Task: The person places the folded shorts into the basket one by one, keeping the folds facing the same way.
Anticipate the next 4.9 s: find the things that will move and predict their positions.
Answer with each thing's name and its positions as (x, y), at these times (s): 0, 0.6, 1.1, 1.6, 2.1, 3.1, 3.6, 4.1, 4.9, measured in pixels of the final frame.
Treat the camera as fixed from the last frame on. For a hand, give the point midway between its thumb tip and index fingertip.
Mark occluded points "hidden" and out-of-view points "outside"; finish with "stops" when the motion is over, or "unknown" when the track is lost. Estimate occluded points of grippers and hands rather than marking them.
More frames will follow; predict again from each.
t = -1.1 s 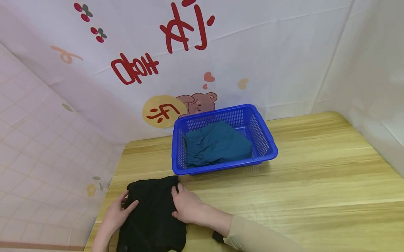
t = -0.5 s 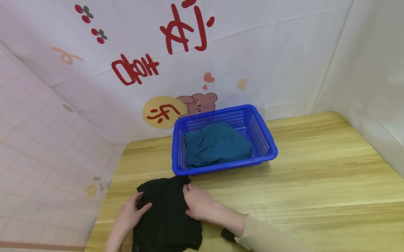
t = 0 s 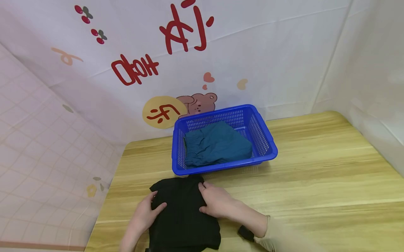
folded black shorts: (183, 214) (207, 212) (227, 209) (237, 206) (238, 206) (241, 206) (242, 205) (240, 200) (231, 175)
left hand: (162, 199) (184, 194) (202, 187) (211, 186) (214, 188) (219, 189) (220, 190) (216, 188) (203, 174)
right hand: (199, 198) (222, 191) (240, 185) (257, 188) (252, 187) (250, 183) (250, 183) (253, 177) (255, 159)

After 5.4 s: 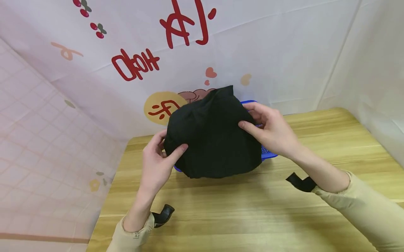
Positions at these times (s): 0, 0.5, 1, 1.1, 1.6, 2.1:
folded black shorts: (213, 136) (205, 112) (209, 116) (212, 120) (218, 135) (218, 139)
left hand: (182, 140) (176, 113) (184, 111) (186, 113) (193, 123) (196, 129)
right hand: (238, 118) (230, 95) (229, 98) (229, 101) (233, 115) (230, 120)

